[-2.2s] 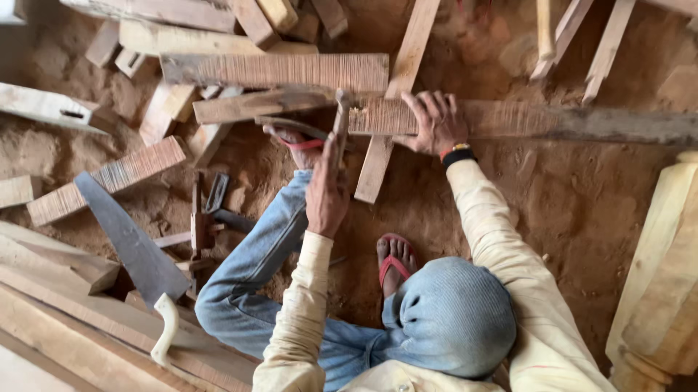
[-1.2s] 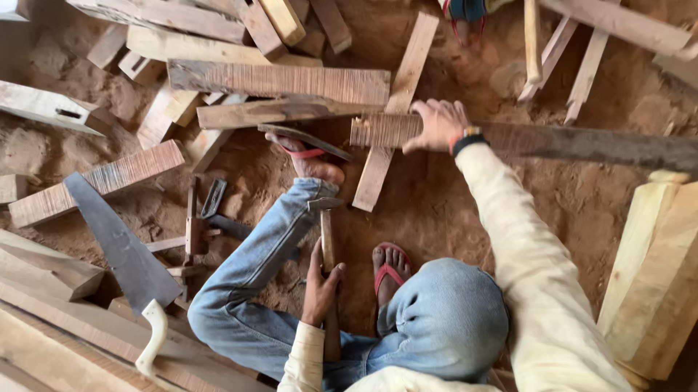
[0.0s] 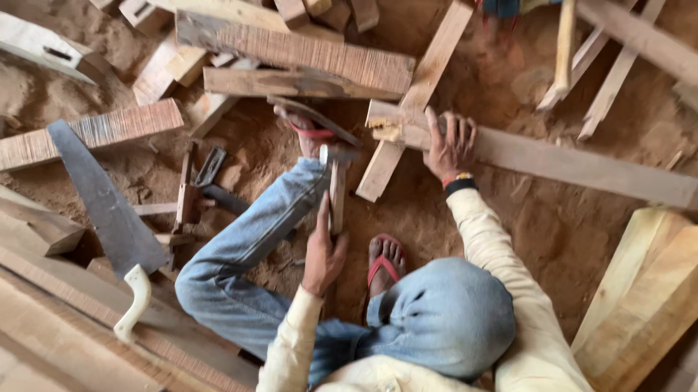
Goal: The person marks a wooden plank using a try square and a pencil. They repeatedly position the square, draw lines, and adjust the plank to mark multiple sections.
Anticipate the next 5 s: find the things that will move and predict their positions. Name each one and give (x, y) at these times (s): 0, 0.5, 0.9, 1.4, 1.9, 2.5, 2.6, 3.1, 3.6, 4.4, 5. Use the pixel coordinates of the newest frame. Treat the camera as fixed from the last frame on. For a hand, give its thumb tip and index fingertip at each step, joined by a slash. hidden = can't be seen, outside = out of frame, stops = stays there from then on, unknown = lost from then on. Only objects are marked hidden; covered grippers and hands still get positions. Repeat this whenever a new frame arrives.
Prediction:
wooden-handled hammer: (335, 207) (367, 171) (359, 169) (361, 166) (362, 161) (353, 153) (339, 137) (316, 150) (325, 189) (332, 254) (302, 304)
long wooden plank with notched end: (534, 156) (534, 154) (538, 156) (540, 157) (540, 154) (540, 153) (534, 153) (529, 151) (568, 155) (579, 153) (513, 210)
left hand: (343, 229)/(322, 189) (365, 191)/(354, 153) (361, 181)/(353, 175) (364, 178)/(359, 171) (364, 170)/(358, 166) (355, 180)/(348, 164) (343, 182)/(339, 166) (328, 185)/(322, 183) (336, 209)/(335, 203) (344, 249)/(336, 247) (311, 243)/(303, 226)
right hand: (429, 137)/(423, 95) (427, 137)/(427, 94) (417, 136)/(427, 92) (417, 142)/(426, 95) (420, 140)/(428, 95) (426, 136)/(430, 91) (424, 136)/(430, 90) (422, 136)/(431, 92) (429, 125)/(435, 79) (561, 145)/(571, 116) (513, 199)/(486, 191)

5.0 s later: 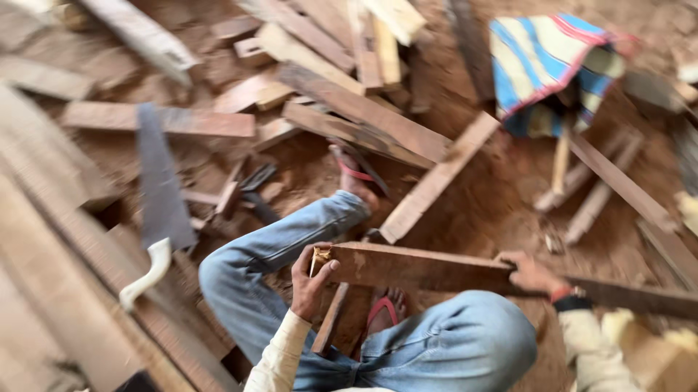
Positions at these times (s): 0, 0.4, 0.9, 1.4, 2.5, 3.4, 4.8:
wooden-handled hammer: (339, 296) (339, 296) (339, 296) (339, 296) (339, 296) (360, 277) (347, 295)
long wooden plank with notched end: (513, 278) (488, 289) (463, 262) (441, 188) (238, 83) hidden hidden
short wooden plank with saw marks: (365, 112) (365, 112) (365, 112) (365, 112) (365, 112) (365, 112) (451, 177)
left hand: (336, 260)/(331, 244) (321, 281)/(317, 274) (293, 272)/(292, 271) (331, 360)/(333, 347) (278, 200)/(274, 190) (378, 273)/(368, 242) (392, 263)/(395, 209)
right hand: (508, 275)/(485, 265) (482, 292)/(470, 271) (495, 242)/(476, 230) (448, 183)/(412, 178) (305, 39)/(274, 12) (432, 179)/(438, 157) (423, 258)/(438, 227)

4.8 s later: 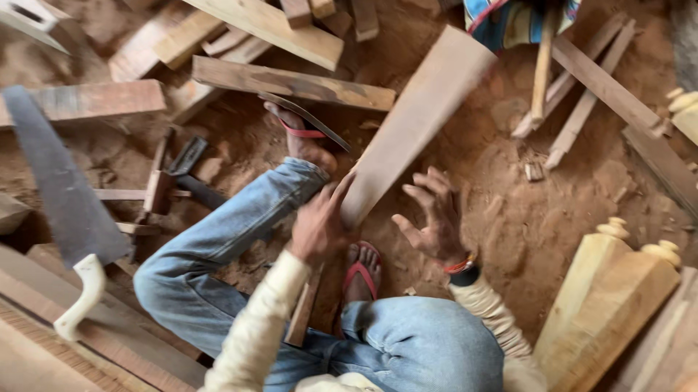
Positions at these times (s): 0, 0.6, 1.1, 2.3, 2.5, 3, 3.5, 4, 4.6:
short wooden plank with saw marks: (409, 125) (443, 189) (446, 192) (446, 192) (446, 192) (446, 192) (446, 192) (473, 199) (427, 206)
metal try square: (183, 174) (183, 174) (183, 174) (183, 174) (187, 175) (155, 144) (339, 175) (304, 198) (317, 183)
grey pencil: hidden hidden hidden hidden (205, 191) (151, 168) hidden hidden hidden
left hand: (357, 232)/(351, 173) (244, 173)/(247, 160) (252, 184)/(247, 182) (223, 194)/(197, 197) (230, 191)/(195, 193) (193, 171)/(159, 162) (289, 175)/(295, 163) (262, 218)/(262, 195) (284, 223)/(283, 187)
right hand: (391, 221)/(402, 186) (434, 195)/(441, 159) (365, 241)/(362, 214) (366, 194)/(380, 170) (344, 184)/(358, 152) (372, 211)/(377, 200) (409, 202)/(374, 197) (495, 209)/(485, 197) (415, 221)/(424, 173)

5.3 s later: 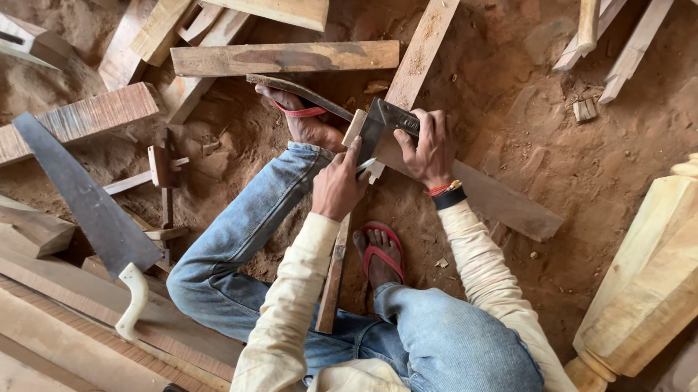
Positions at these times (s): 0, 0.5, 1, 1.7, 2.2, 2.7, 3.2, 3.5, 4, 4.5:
short wooden plank with saw marks: (458, 180) (458, 182) (457, 180) (464, 183) (459, 183) (462, 183) (459, 181) (451, 176) (450, 192) (454, 195)
metal try square: (374, 125) (371, 133) (371, 136) (372, 135) (370, 135) (372, 135) (388, 134) (560, 111) (443, 127) (392, 143)
grey pencil: (365, 166) (303, 190) (299, 187) (354, 135) (327, 175) (351, 146) (317, 150) (345, 124) (352, 133) (361, 137)
left hand: (367, 175)/(354, 136) (312, 194)/(300, 170) (309, 180)/(313, 161) (363, 130)/(363, 118) (342, 159)/(344, 156) (361, 139)/(361, 130) (334, 145)/(331, 129) (371, 135)/(358, 108) (361, 140)/(365, 117) (360, 138)/(371, 120)
right hand: (398, 129)/(414, 110) (395, 128)/(410, 108) (396, 125)/(412, 112) (390, 127)/(409, 112) (391, 126)/(408, 113) (390, 125)/(410, 112) (410, 126)/(430, 114) (562, 137)/(566, 128) (440, 167)/(451, 145) (398, 178)/(407, 159)

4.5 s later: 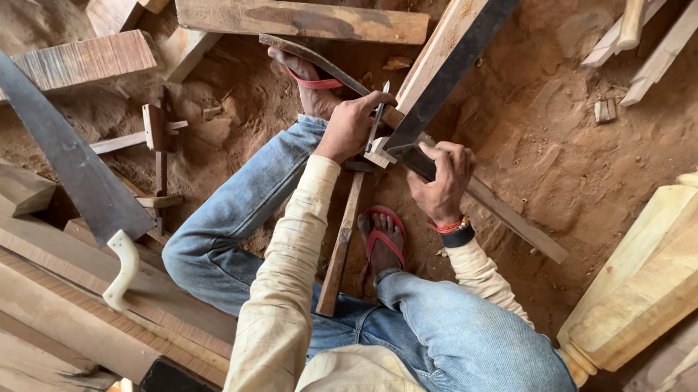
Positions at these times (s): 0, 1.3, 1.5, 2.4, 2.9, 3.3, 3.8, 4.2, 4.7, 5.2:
short wooden plank with saw marks: (473, 187) (473, 188) (473, 189) (473, 188) (472, 186) (473, 188) (473, 188) (470, 188) (453, 201) (454, 201)
metal try square: (412, 126) (409, 131) (408, 130) (408, 131) (406, 131) (409, 130) (408, 129) (407, 131) (394, 161) (406, 157)
grey pencil: (377, 117) (375, 119) (375, 119) (340, 141) (350, 140) (374, 136) (364, 146) (363, 157) (354, 138) (364, 123)
left hand: (376, 117)/(390, 100) (379, 119)/(389, 101) (380, 120)/(389, 102) (373, 120)/(375, 112) (379, 127)/(379, 115) (394, 128)/(398, 117) (385, 138)/(388, 127) (377, 151)/(377, 144) (378, 130)/(365, 123) (387, 113)/(378, 119)
right hand: (411, 164)/(425, 145) (409, 167)/(419, 145) (409, 167)/(420, 146) (400, 167)/(418, 147) (398, 168)/(417, 146) (401, 167)/(418, 152) (399, 166)/(415, 150) (396, 169)/(415, 152) (379, 202)/(397, 189) (392, 199)/(413, 183)

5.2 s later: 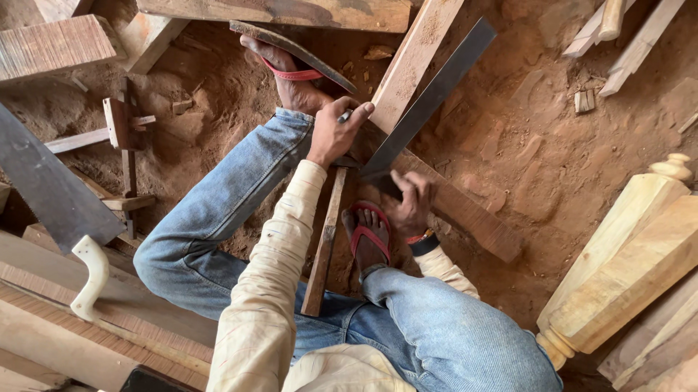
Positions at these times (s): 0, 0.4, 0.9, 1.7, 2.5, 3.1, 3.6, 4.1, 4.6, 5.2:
short wooden plank with saw marks: (438, 194) (446, 155) (447, 156) (446, 155) (446, 155) stops
metal try square: (389, 150) (464, 125) (368, 129) (366, 127) (367, 127) (363, 128) (361, 131) (365, 126) (362, 126) (359, 128)
grey pencil: (346, 115) (334, 102) (283, 152) (292, 187) (297, 188) (307, 161) (314, 168) (347, 130) (337, 149) (331, 157)
left hand: (368, 105)/(360, 111) (356, 84)/(352, 97) (292, 129)/(292, 121) (304, 174)/(303, 164) (308, 176)/(306, 167) (314, 153)/(321, 136) (321, 154)/(314, 147) (355, 127)/(351, 116) (347, 142)/(348, 134) (341, 150)/(343, 139)
right hand: (376, 193)/(397, 176) (425, 165)/(454, 157) (378, 169)/(384, 150) (369, 165)/(375, 142) (369, 166)/(374, 144) stops

